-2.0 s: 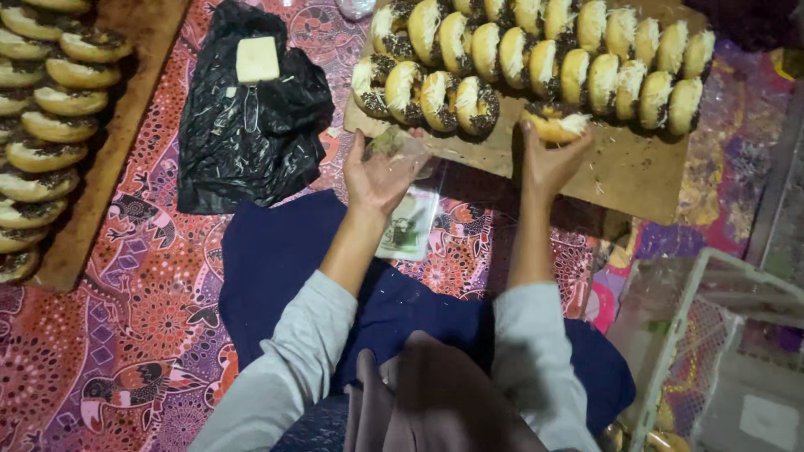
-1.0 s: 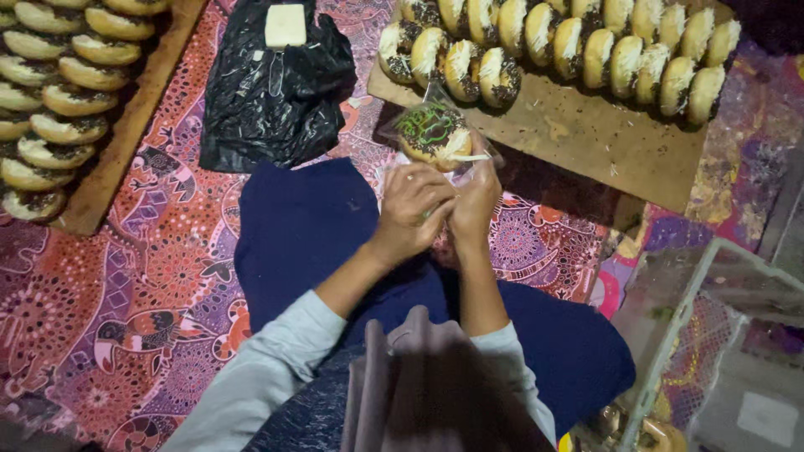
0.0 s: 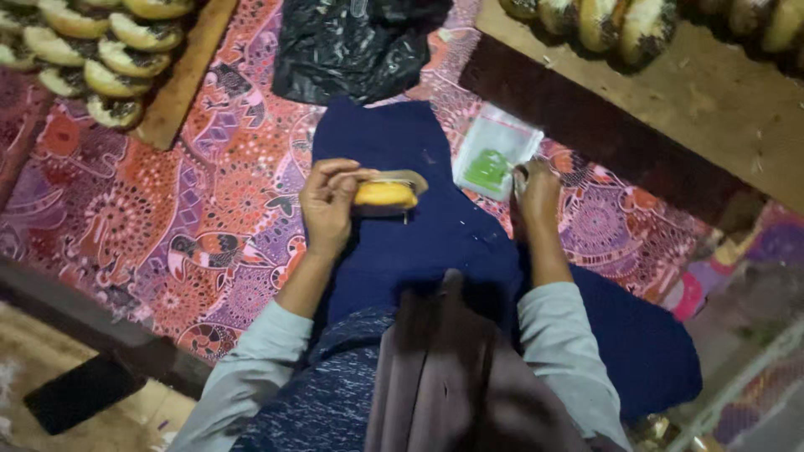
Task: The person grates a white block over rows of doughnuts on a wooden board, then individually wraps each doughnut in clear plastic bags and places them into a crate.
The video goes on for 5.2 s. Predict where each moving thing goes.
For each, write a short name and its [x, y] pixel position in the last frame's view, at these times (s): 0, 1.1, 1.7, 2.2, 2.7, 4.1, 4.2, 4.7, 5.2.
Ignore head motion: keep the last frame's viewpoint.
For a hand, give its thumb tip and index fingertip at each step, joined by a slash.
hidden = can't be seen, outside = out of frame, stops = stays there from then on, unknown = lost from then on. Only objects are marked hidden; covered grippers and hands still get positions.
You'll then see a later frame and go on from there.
doughnut with chocolate and cheese topping: [384, 197] [377, 195] [395, 189] [390, 197] [400, 179] [589, 207] stops
doughnut with chocolate and cheese topping: [647, 28] [647, 28] [647, 28] [647, 28] [647, 28] [647, 28] [647, 28] [647, 28] [671, 26]
clear plastic bag with green print: [387, 192] [381, 189] [395, 184] [389, 202] [400, 179] [589, 207] stops
clear plastic bag with green print: [495, 154] [495, 154] [495, 154] [495, 154] [495, 154] [509, 169] [510, 172] [538, 138] [492, 68]
left hand: [351, 177]/[352, 167] [361, 172]/[373, 166] [373, 178]/[381, 171] [347, 156]/[365, 143] [367, 181]/[361, 194] [512, 165]/[516, 132] [503, 148]/[510, 111] [530, 141]/[533, 103] [469, 21]/[498, 29]
right hand: [516, 172]/[520, 167] [413, 174]/[404, 161] [440, 146]/[437, 118] [411, 201]/[411, 164] [439, 163]/[443, 181] [529, 166]/[529, 160] [536, 168]/[541, 155] [528, 168]/[555, 134] [687, 65]/[675, 64]

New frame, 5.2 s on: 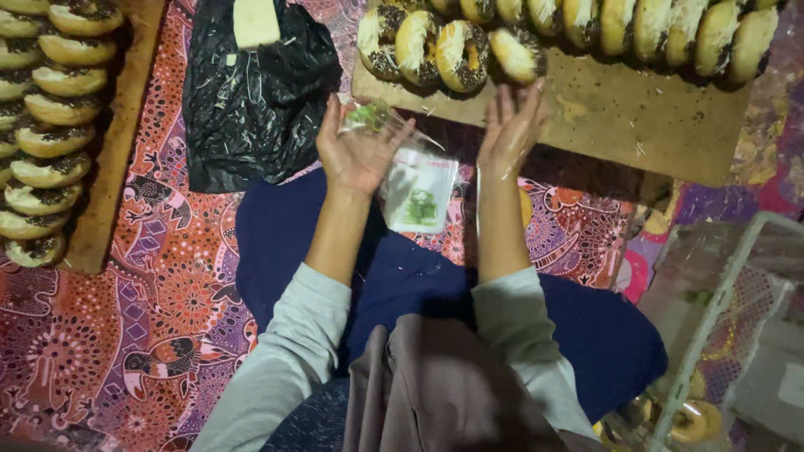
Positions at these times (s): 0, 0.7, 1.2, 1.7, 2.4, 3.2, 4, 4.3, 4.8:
doughnut with chocolate and cheese topping: [516, 55] [446, 168] [418, 165] [423, 147] [303, 288] [317, 285] [310, 239] [369, 248] [513, 219]
clear plastic bag with green print: [374, 128] [370, 114] [393, 139] [415, 146] [302, 278] [318, 277] [311, 242] [368, 248] [513, 216]
left hand: [332, 101]/[362, 99] [323, 109]/[369, 87] [332, 118]/[371, 90] [426, 207]/[399, 183] [278, 260]/[287, 253] [291, 274]/[269, 257] [279, 272]/[282, 288] [349, 261]/[345, 269] [413, 196]/[416, 187]
right hand: [538, 86]/[535, 83] [446, 187]/[480, 146] [400, 201]/[454, 147] [422, 176]/[453, 138] [312, 276]/[310, 266] [354, 281]/[341, 246] [361, 241]/[366, 246] [397, 229]/[407, 219] [521, 193]/[548, 183]

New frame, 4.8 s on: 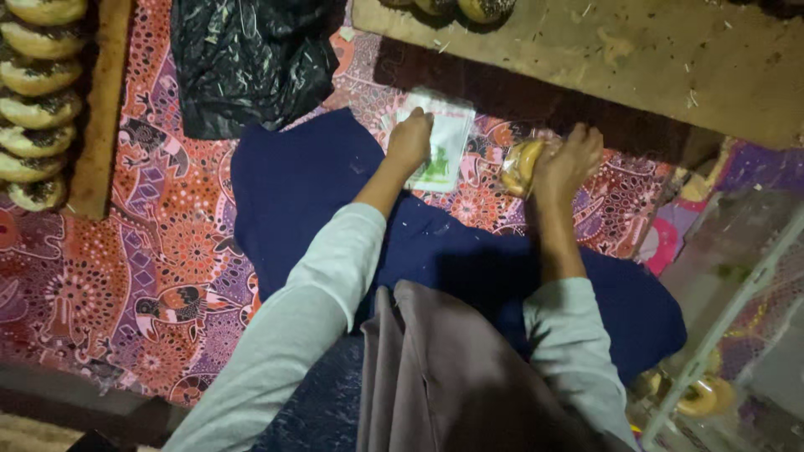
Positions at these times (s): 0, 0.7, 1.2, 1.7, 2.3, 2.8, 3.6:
doughnut with chocolate and cheese topping: [485, 8] [485, 8] [485, 8] [485, 8] outside [377, 55] [354, 89]
clear plastic bag with green print: [436, 142] [429, 132] [394, 71] [373, 32] [379, 33] [379, 30] [377, 77]
left hand: [423, 132]/[426, 122] [402, 96]/[402, 82] [383, 90]/[404, 51] [321, 6]/outside [317, 17]/[358, 8] [300, 13]/outside [413, 183]/[401, 134]
right hand: [545, 131]/[577, 120] [443, 126]/[441, 104] [402, 123]/[414, 75] [518, 31]/[505, 15] outside [396, 110]/[444, 44] [393, 121]/[405, 53]

